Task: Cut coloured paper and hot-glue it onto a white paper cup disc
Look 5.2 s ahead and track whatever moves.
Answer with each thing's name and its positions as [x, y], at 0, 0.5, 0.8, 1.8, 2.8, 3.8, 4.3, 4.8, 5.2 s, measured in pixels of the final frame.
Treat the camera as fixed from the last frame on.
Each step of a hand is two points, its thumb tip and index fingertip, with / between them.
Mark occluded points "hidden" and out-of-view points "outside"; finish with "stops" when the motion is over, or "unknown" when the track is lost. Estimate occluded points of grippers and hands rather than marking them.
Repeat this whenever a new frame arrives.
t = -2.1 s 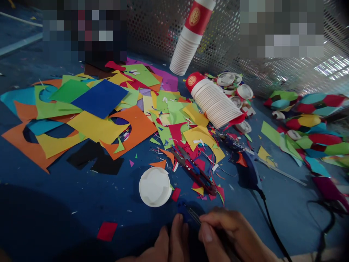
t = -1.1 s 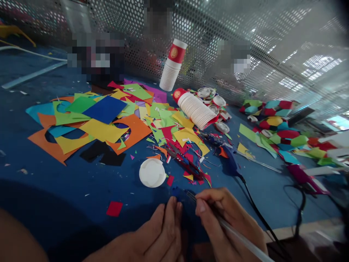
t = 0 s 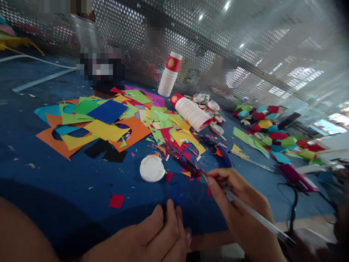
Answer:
clear pen: [246, 207] [212, 183] [219, 190] stops
small blue paper strip: [174, 195] [177, 198] [177, 197] [189, 210] hidden [212, 184] [166, 132] [164, 132] [168, 141]
dark red thread snips: [183, 160] [183, 160] [187, 162] [202, 132] [193, 137] [199, 135] [192, 135] [187, 144] [183, 148]
left hand: [175, 255]/[188, 231] [174, 253]/[188, 236] [176, 253]/[187, 237] [189, 256]/[181, 255] [184, 223]/[188, 216] [198, 195]/[197, 197] [171, 137]/[168, 116] [166, 141]/[170, 120] [169, 151]/[177, 128]
right hand: [209, 177]/[207, 176] [214, 165]/[203, 157] [188, 166]/[186, 164] [207, 135]/[207, 133] [189, 141]/[192, 143] [193, 141]/[196, 142] [195, 134]/[197, 151] [187, 143]/[182, 147] [186, 147]/[182, 153]

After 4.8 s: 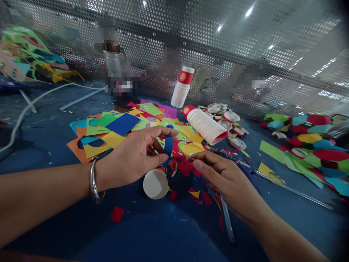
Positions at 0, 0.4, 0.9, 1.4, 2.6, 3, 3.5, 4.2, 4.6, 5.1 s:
small blue paper strip: [168, 147] [173, 156] [175, 161] [175, 162] [181, 181] hidden hidden hidden hidden hidden
dark red thread snips: [194, 160] [190, 165] [189, 169] [189, 171] [200, 172] [197, 172] [195, 175] [196, 173] [194, 174] [209, 172]
left hand: [170, 156]/[176, 134] [172, 167]/[182, 143] [173, 172]/[186, 149] [173, 172]/[184, 150] [176, 183]/[193, 173] [159, 177]/[158, 170] [151, 178]/[149, 177] [154, 177]/[155, 171] [150, 136]/[149, 136] [121, 163]/[126, 158]
right hand: [193, 160]/[188, 163] [190, 165]/[188, 171] [188, 170]/[188, 179] [190, 169]/[191, 181] [191, 171]/[200, 178] [190, 174]/[204, 180] [190, 177]/[199, 179] [194, 176]/[203, 180] [193, 176]/[204, 183] [203, 167]/[212, 181]

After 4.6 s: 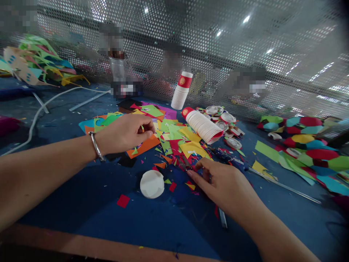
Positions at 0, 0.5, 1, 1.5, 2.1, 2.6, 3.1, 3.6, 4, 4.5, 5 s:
dark red thread snips: [192, 169] [205, 165] [205, 163] [202, 164] [202, 163] [202, 163] [200, 167] [197, 168] [198, 169] [197, 169] [195, 170]
small black paper piece: hidden hidden hidden [118, 152] [141, 140] [166, 149] [151, 183] [145, 189] [145, 186] [147, 185] [153, 192]
left hand: [152, 134]/[152, 134] [126, 157]/[131, 154] [118, 161]/[130, 153] [111, 153]/[116, 150] [140, 142]/[149, 135] [170, 154]/[170, 143] [156, 174]/[155, 175] [152, 178]/[148, 177] [142, 178]/[147, 180] [144, 180]/[155, 181] [147, 188]/[153, 183]
right hand: [191, 171]/[201, 177] [199, 161]/[208, 174] [202, 158]/[208, 170] [201, 159]/[207, 171] [200, 158]/[209, 172] [199, 160]/[205, 170] [197, 164]/[204, 174] stops

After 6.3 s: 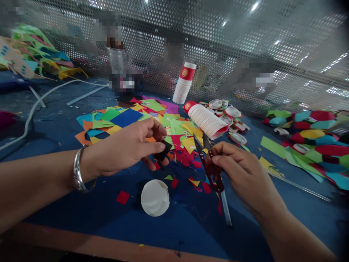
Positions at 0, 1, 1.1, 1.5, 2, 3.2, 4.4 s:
dark red thread snips: [209, 164] [187, 161] [187, 159] [197, 158] [188, 156] [189, 156] [192, 148]
small black paper piece: [162, 150] [180, 151] [179, 147] [178, 144] [181, 152] [182, 155] [167, 157]
left hand: [169, 145]/[167, 138] [186, 151]/[172, 152] [189, 147]/[172, 150] [187, 143]/[173, 149] [189, 152]/[174, 156] [188, 156]/[174, 157] [140, 98]/[139, 95]
right hand: [212, 156]/[214, 164] [182, 160]/[187, 147] [182, 159]/[186, 145] [199, 148]/[192, 158] [188, 153]/[187, 161] [193, 155]/[189, 164] [193, 150]/[194, 158]

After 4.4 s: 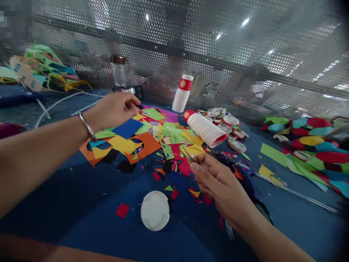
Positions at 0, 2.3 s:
black smartphone: [130, 93] [80, 205]
left hand: [141, 110]/[139, 106] [83, 182]/[110, 167]

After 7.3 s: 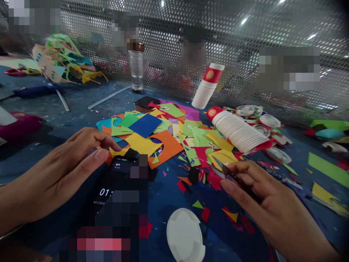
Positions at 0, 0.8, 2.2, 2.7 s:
dark red thread snips: [232, 176] [234, 177] [265, 175] [237, 166]
right hand: [222, 181]/[224, 173] [222, 180]/[223, 171] [257, 159]/[255, 170] [238, 170]/[234, 168]

